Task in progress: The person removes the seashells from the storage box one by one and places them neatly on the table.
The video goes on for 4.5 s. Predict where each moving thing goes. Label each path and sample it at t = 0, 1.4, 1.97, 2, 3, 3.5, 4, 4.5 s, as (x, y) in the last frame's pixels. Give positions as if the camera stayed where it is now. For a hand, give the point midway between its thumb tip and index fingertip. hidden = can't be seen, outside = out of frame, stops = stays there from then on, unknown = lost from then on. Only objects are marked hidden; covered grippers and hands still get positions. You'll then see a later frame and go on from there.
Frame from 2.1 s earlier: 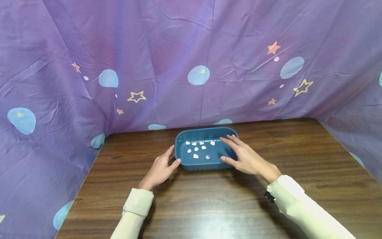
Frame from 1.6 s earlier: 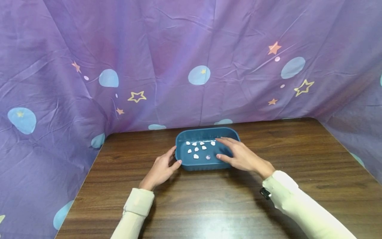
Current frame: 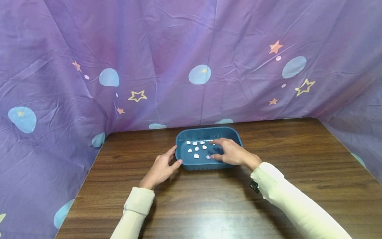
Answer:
right hand: (215, 149) (212, 153) (211, 154) (211, 154) (213, 158) stops

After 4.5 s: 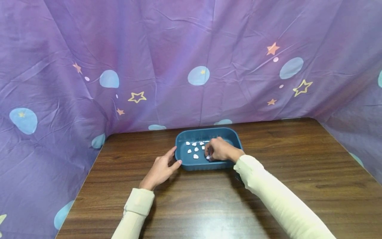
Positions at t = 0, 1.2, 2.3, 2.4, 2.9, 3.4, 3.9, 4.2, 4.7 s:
small purple seashell: (208, 157) (205, 159) (203, 159) (203, 160) (202, 164) (201, 169) (201, 174) (201, 179) (201, 182)
right hand: (214, 158) (212, 159) (209, 161) (209, 161) (208, 165) (207, 170) (207, 175) (207, 179) (206, 183)

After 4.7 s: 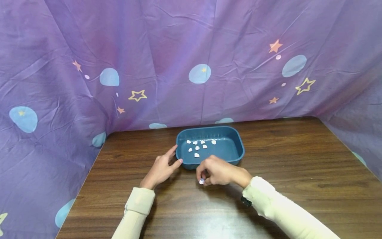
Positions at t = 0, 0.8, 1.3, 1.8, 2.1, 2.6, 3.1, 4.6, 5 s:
small purple seashell: (202, 181) (201, 186) (198, 188) stops
right hand: (207, 182) (207, 187) (205, 187) (205, 188) (203, 189) (203, 190) (201, 189) (197, 167) (196, 160)

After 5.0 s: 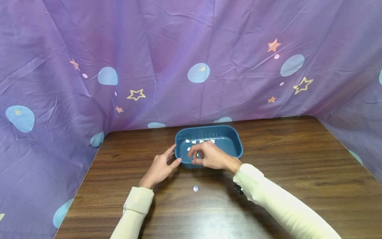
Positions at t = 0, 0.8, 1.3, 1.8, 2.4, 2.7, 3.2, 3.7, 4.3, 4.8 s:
right hand: (195, 159) (198, 155) (200, 154) stops

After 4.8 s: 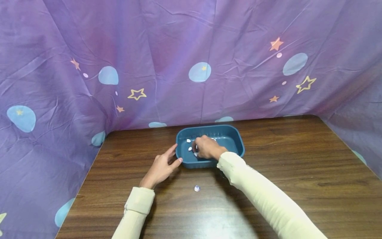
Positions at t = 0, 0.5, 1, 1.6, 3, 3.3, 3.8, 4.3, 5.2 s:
white seashell: (196, 155) (196, 153) (196, 154) (197, 153) (201, 154) (202, 156) (202, 162) (203, 167) (205, 178)
right hand: (203, 153) (203, 153) (202, 153) (203, 154) (206, 155) (207, 158) (207, 164) (208, 168) (210, 179)

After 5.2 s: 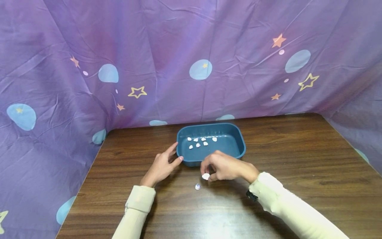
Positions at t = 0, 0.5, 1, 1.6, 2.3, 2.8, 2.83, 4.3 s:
white seashell: (206, 177) (207, 181) (207, 184) stops
right hand: (211, 178) (212, 182) (214, 185) (213, 185) (212, 185) (212, 186) (212, 186) (205, 176)

